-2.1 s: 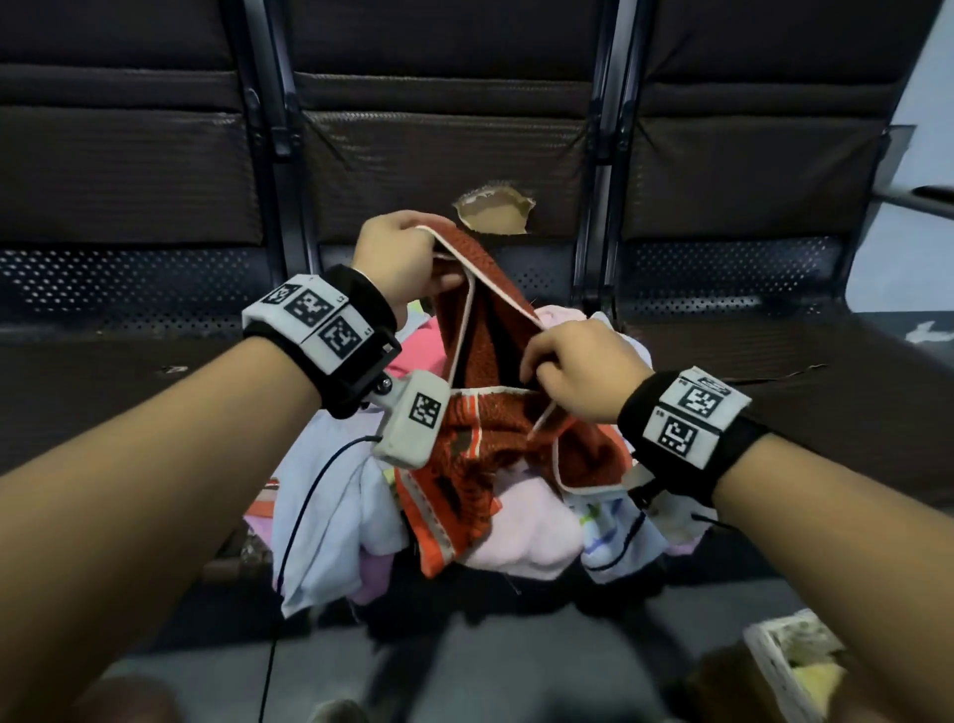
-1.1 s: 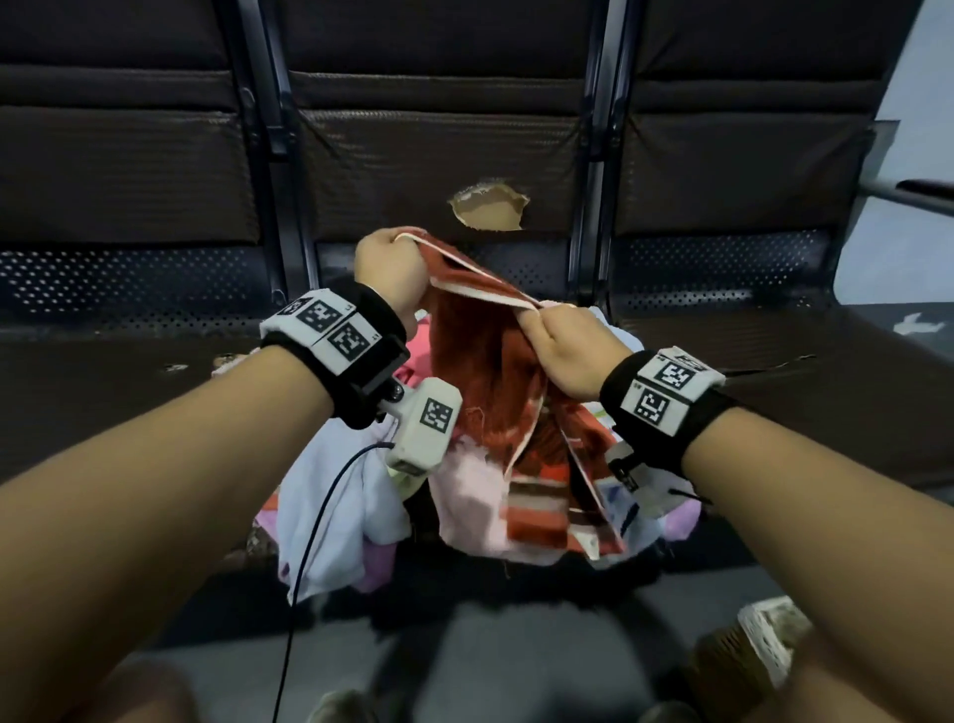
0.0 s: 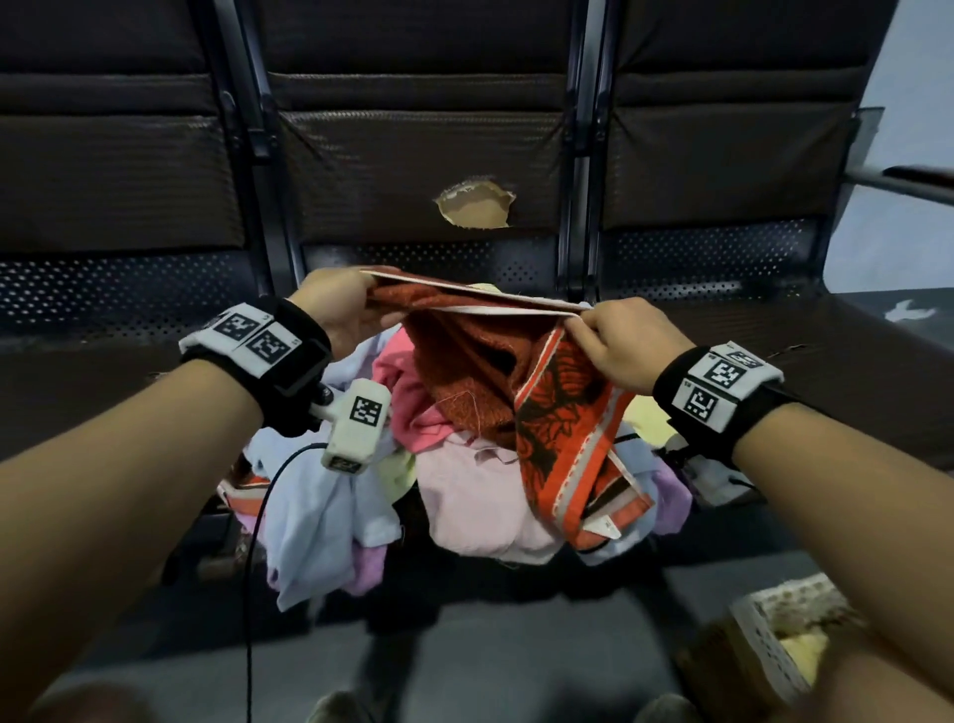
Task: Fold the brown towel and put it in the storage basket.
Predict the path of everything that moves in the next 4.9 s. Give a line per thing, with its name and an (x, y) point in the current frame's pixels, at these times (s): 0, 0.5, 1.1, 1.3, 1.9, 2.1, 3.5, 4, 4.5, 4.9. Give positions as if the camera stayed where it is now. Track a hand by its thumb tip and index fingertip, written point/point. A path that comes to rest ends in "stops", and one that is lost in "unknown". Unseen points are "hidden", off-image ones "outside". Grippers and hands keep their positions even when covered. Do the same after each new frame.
brown patterned towel: (514, 391) (498, 396) (495, 382) (493, 356) (479, 279) (503, 283) (557, 322) (558, 392) (550, 375) (554, 374)
left hand: (390, 288)/(407, 277) (355, 281)/(372, 266) (334, 263)/(348, 294) (355, 258)/(369, 252) (337, 68)/(352, 110) (492, 59)/(518, 92) (498, 303)/(527, 291) (536, 335)/(529, 347) (516, 346)/(498, 357) (514, 414)/(527, 367)
right hand: (565, 321)/(600, 353) (543, 357)/(566, 374) (588, 324)/(584, 329) (620, 300)/(595, 271) (591, 104)/(590, 152) (546, 95)/(533, 130) (602, 316)/(610, 321) (597, 370)/(597, 371) (577, 360)/(589, 337) (591, 409)/(585, 381)

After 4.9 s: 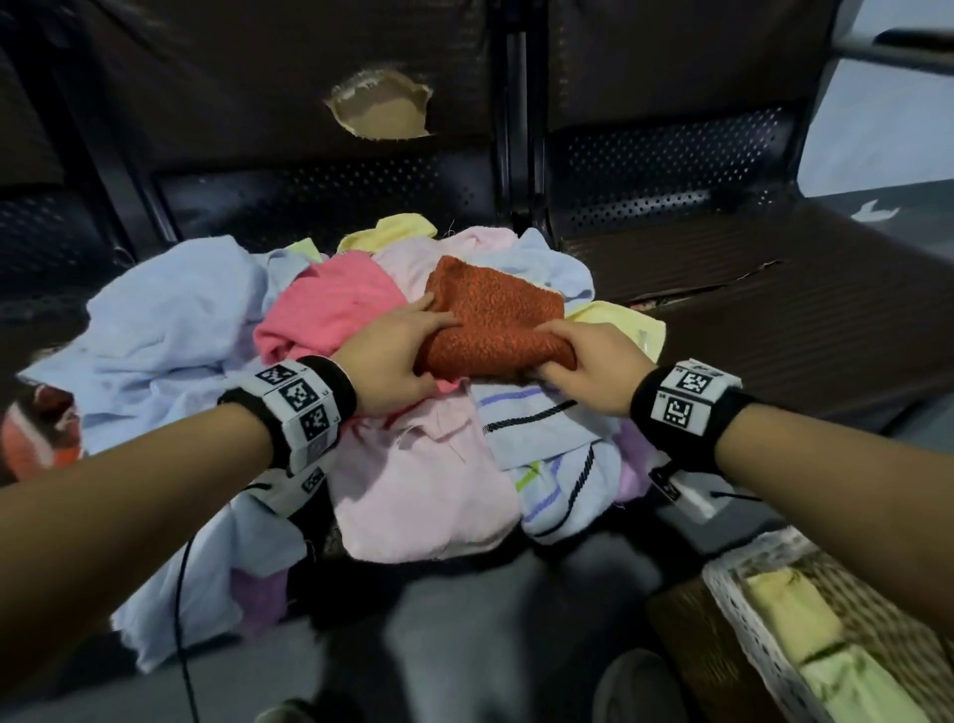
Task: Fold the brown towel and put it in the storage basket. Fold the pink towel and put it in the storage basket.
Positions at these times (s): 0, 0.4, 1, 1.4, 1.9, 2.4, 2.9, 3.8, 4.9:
brown patterned towel: (492, 325) (510, 343) (492, 349) (586, 270) outside outside outside hidden hidden
bright pink towel: (331, 310) (331, 310) (331, 310) (331, 310) (331, 310) (331, 310) (331, 310) (331, 310) (387, 354)
left hand: (445, 381)/(458, 319) (449, 311)/(435, 317) (459, 312)/(415, 349) (592, 200)/(575, 243) outside outside outside (436, 383)/(436, 340) (349, 262)/(321, 255)
right hand: (539, 365)/(531, 330) (564, 334)/(570, 323) (538, 351)/(539, 304) (578, 343)/(606, 243) outside unknown

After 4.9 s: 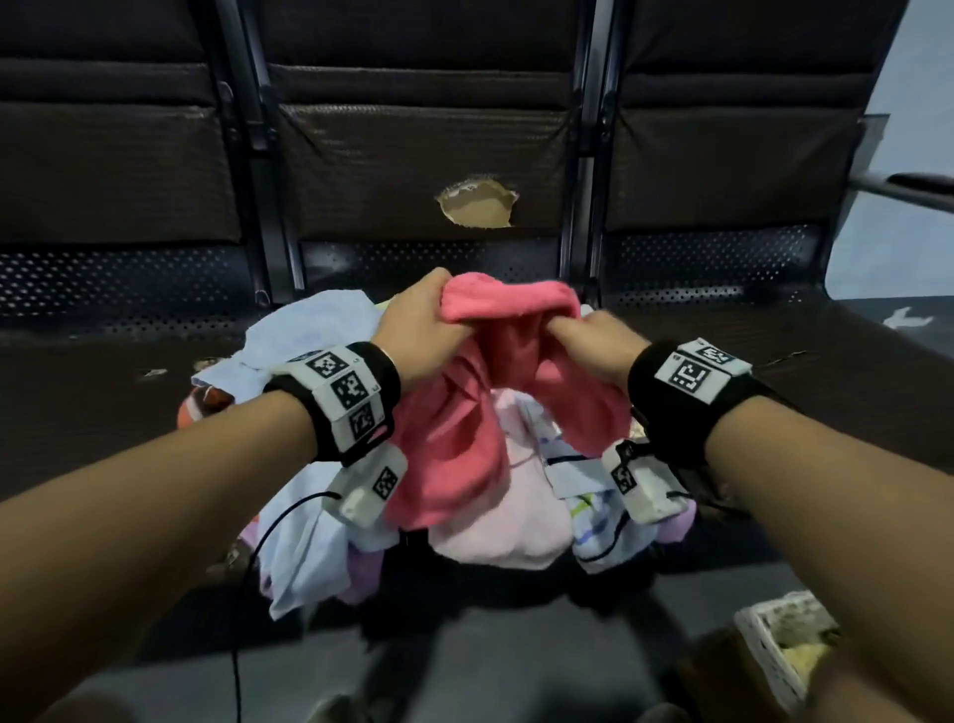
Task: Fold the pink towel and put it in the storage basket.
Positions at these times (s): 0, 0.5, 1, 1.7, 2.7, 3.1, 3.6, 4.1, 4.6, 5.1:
bright pink towel: (484, 388) (503, 441) (504, 440) (488, 430) (504, 397) (502, 384) (496, 387) (495, 384) (497, 371) (502, 308)
left hand: (474, 317)/(457, 310) (524, 396)/(494, 371) (467, 357)/(465, 339) (416, 339)/(438, 337) (411, 253)/(432, 258) (385, 289)/(391, 294) (334, 313)/(338, 300) (367, 331)/(375, 308) (391, 282)/(362, 295) (309, 90)/(329, 142)
right hand: (545, 329)/(552, 352) (533, 370)/(520, 357) (543, 373)/(558, 385) (532, 359)/(515, 320) (477, 333)/(489, 341) (539, 350)/(546, 355) (585, 364)/(566, 368) (602, 337)/(580, 343) (623, 284)/(617, 304) (624, 174)/(656, 229)

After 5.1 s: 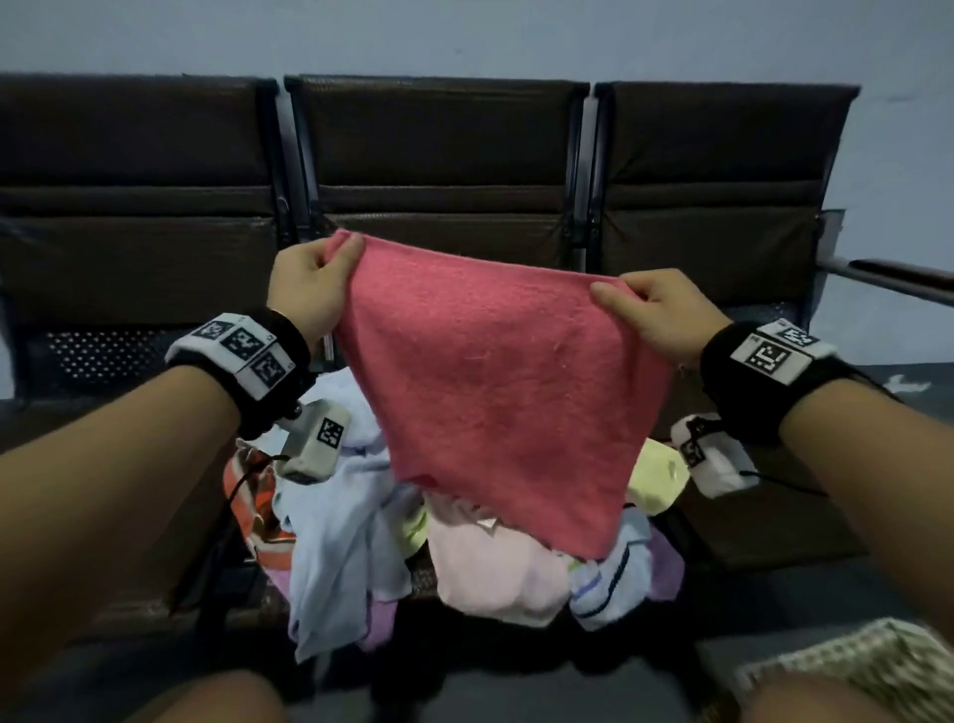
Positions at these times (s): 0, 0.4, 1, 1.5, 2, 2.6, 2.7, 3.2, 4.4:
bright pink towel: (499, 388) (498, 391) (519, 419) (519, 435) (521, 274) (501, 467) (500, 466) (499, 442) (511, 454)
left hand: (358, 232)/(369, 263) (467, 227)/(475, 269) (488, 339)/(494, 282) (487, 339)/(491, 322) (475, 226)/(479, 225) (460, 477)/(460, 486) (465, 450)/(465, 459) (459, 392)/(459, 405) (464, 422)/(458, 431)
right hand: (591, 286)/(620, 326) (555, 259)/(549, 285) (545, 322)/(504, 302) (562, 340)/(571, 341) (579, 230)/(573, 252) (563, 484)/(570, 485) (554, 470)/(562, 469) (532, 400)/(534, 402) (555, 444)/(559, 455)

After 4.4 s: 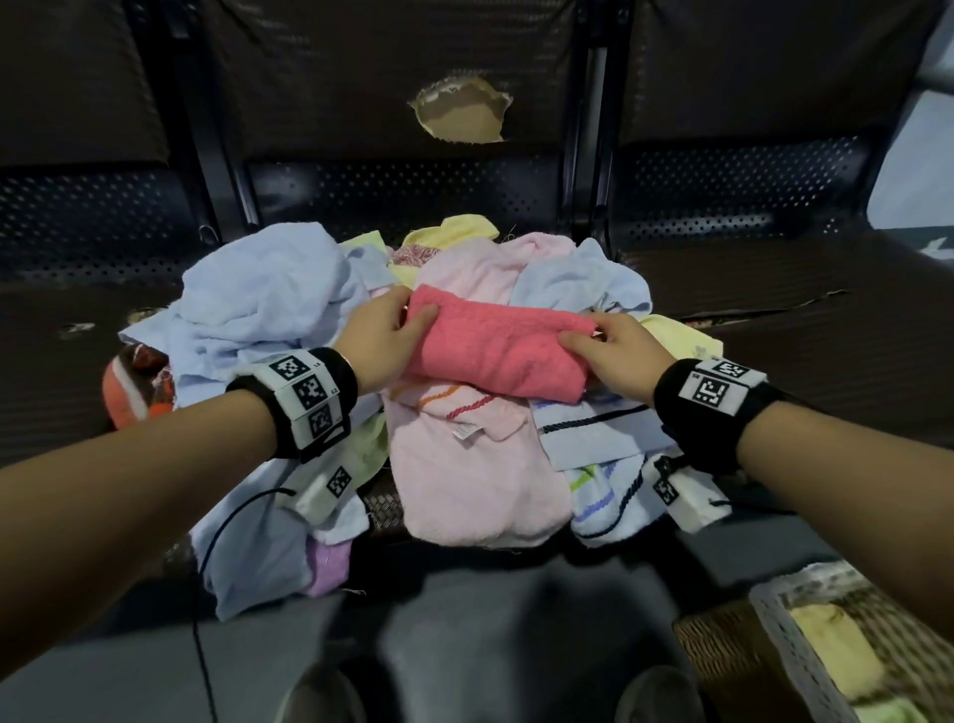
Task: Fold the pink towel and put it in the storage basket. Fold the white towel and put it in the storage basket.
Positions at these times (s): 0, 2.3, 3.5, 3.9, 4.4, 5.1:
bright pink towel: (499, 346) (860, 660) (852, 653) stops
white striped towel: (596, 425) (596, 425) (571, 390) (526, 421) (484, 424) (510, 422)
left hand: (434, 304)/(427, 315) (903, 643)/(881, 641) (484, 385)/(474, 370) (483, 320)/(484, 333) (470, 356)/(449, 310) (443, 301)/(426, 301)
right hand: (559, 330)/(563, 345) (872, 643)/(874, 648) (538, 352)/(547, 366) (474, 351)/(464, 351) (526, 276)/(537, 304) (540, 267)/(516, 272)

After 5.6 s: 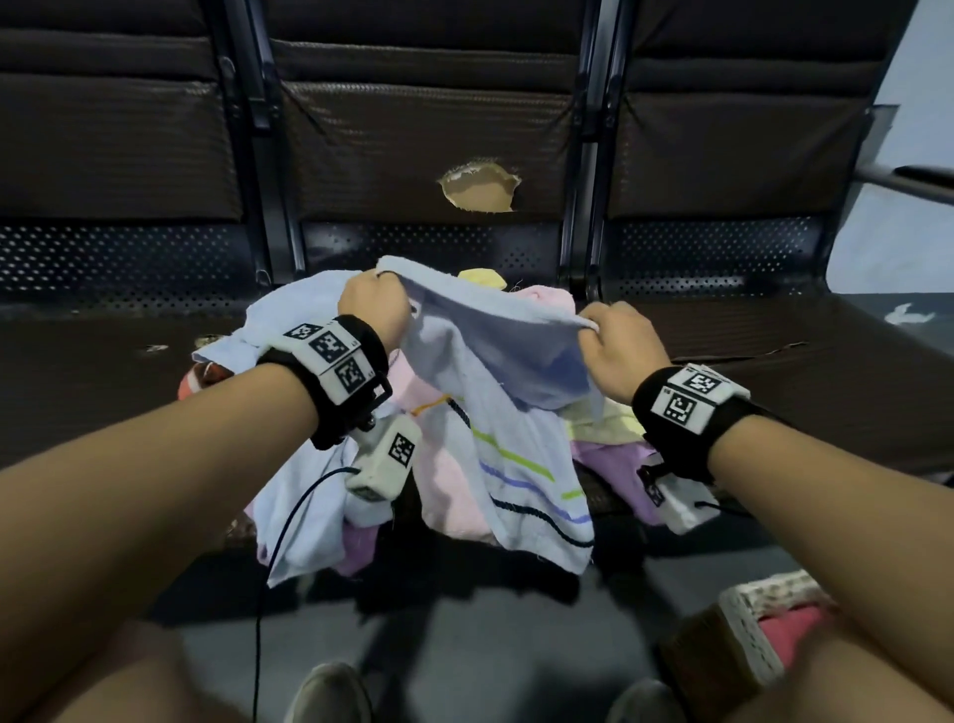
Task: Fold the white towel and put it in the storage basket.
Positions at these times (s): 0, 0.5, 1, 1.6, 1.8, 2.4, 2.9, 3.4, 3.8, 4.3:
white striped towel: (504, 402) (514, 450) (516, 401) (521, 391) (520, 386) (523, 335) (519, 282) (525, 344) (547, 340) (541, 220)
left hand: (389, 277)/(397, 294) (440, 287)/(448, 276) (441, 266)/(469, 257) (360, 277)/(388, 258) (351, 276)/(369, 306) (386, 178)/(402, 209) (404, 86)/(400, 132) (582, 146)/(565, 213) (519, 210)/(561, 197) (504, 75)/(515, 81)
right hand: (588, 331)/(582, 331) (496, 388)/(499, 417) (550, 333)/(558, 360) (578, 365)/(595, 381) (603, 335)/(619, 331) (680, 203)/(677, 226) (657, 111)/(657, 185) (572, 122)/(558, 166) (584, 202)/(529, 183) (628, 99)/(628, 130)

